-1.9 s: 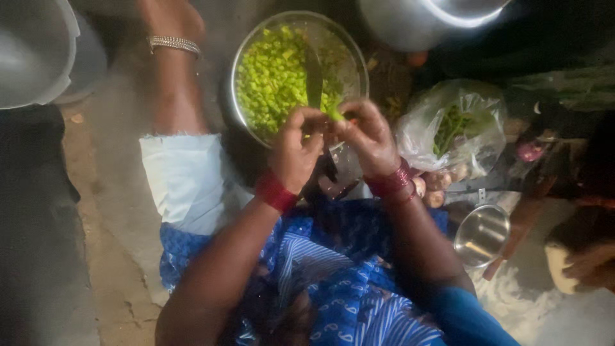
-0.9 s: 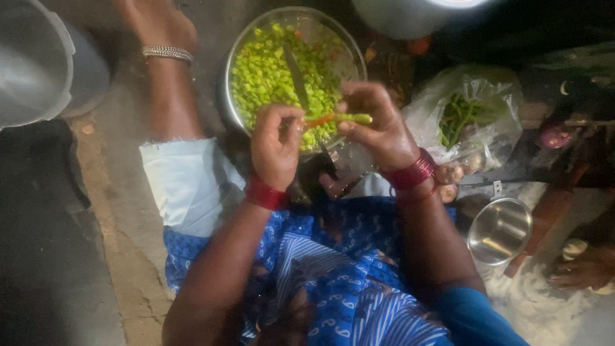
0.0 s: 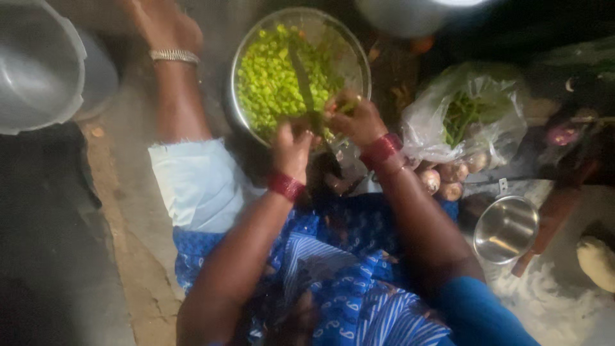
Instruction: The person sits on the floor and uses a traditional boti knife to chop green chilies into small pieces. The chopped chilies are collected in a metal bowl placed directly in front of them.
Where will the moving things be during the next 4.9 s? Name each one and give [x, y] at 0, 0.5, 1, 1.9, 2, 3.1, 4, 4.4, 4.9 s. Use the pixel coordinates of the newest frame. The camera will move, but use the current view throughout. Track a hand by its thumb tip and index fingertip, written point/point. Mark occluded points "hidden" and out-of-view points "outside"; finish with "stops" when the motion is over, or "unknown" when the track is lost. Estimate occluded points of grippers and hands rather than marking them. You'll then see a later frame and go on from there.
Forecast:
bunch of green and orange chilies: [332, 112] [337, 104] [340, 110] [335, 105] [334, 109] [320, 109] [318, 121] [314, 116] [313, 123]
left hand: [312, 126]/[308, 118] [312, 119]/[305, 112] [309, 120]/[311, 115] [311, 118]/[305, 109] [311, 118]/[306, 110] [306, 114]/[300, 106] [308, 126]/[304, 120] [307, 122]/[301, 114] [297, 128]/[302, 124]
right hand: [326, 110]/[327, 105] [327, 106]/[329, 99] [333, 114]/[333, 109] [330, 110]/[326, 106] [331, 111]/[326, 106] [319, 111]/[318, 108] [320, 120]/[320, 114] [324, 116]/[323, 109] [326, 122]/[323, 117]

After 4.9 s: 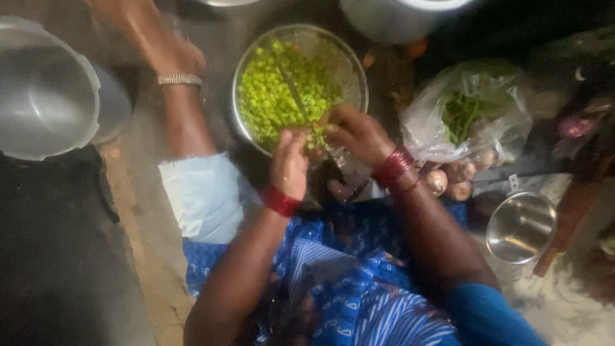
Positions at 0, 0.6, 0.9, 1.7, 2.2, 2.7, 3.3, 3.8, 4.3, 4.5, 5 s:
bunch of green chilies: hidden hidden hidden hidden hidden hidden hidden [469, 129] [482, 121] [401, 110] [345, 131]
left hand: [300, 139]/[305, 134] [303, 140]/[303, 136] [312, 134]/[303, 126] [313, 146]/[307, 140] [307, 144]/[303, 139] [307, 145]/[301, 133] [279, 116]/[297, 92] [295, 121]/[307, 100] [297, 126]/[294, 114] [334, 151]/[334, 139] [328, 146]/[326, 137]
right hand: [328, 131]/[325, 127] [324, 132]/[321, 129] [323, 124]/[322, 123] [323, 140]/[327, 135] [327, 139]/[327, 135] [315, 134]/[318, 130] [483, 139]/[480, 131] [459, 136]/[464, 129] [481, 125]/[472, 119] [395, 114]/[389, 109] [330, 154]/[326, 128]

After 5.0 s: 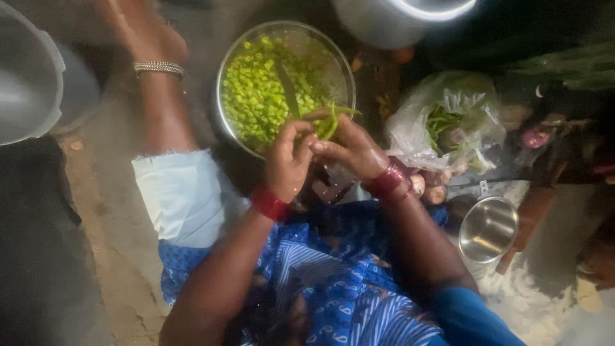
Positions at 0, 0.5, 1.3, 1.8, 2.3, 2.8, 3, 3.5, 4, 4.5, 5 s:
bunch of green chilies: [330, 121] [327, 115] [327, 115] [330, 128] [324, 116] [316, 124] [308, 127] stops
left hand: [312, 137]/[310, 128] [314, 143]/[308, 128] [304, 132]/[297, 125] [313, 146]/[304, 132] [300, 137]/[292, 128] [299, 140]/[293, 130] [296, 139]/[289, 129] [302, 138]/[291, 125] [301, 133]/[291, 123] stops
right hand: [315, 144]/[310, 118] [315, 132]/[312, 116] [315, 124]/[313, 119] [314, 136]/[311, 129] [310, 133]/[307, 122] [304, 137]/[305, 127] [309, 129]/[311, 118] stops

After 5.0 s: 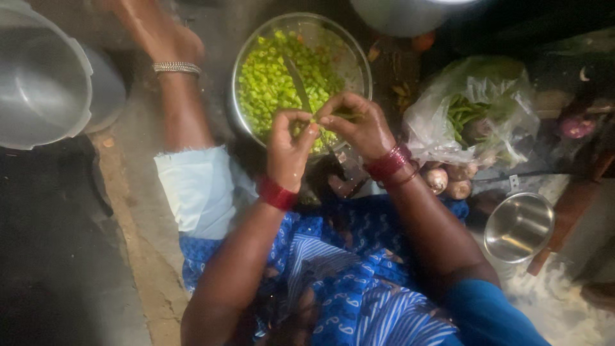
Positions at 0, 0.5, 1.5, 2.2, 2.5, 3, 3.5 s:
bunch of green chilies: [321, 119] [326, 125] [314, 119] [310, 122] [313, 130] [309, 122] [313, 119]

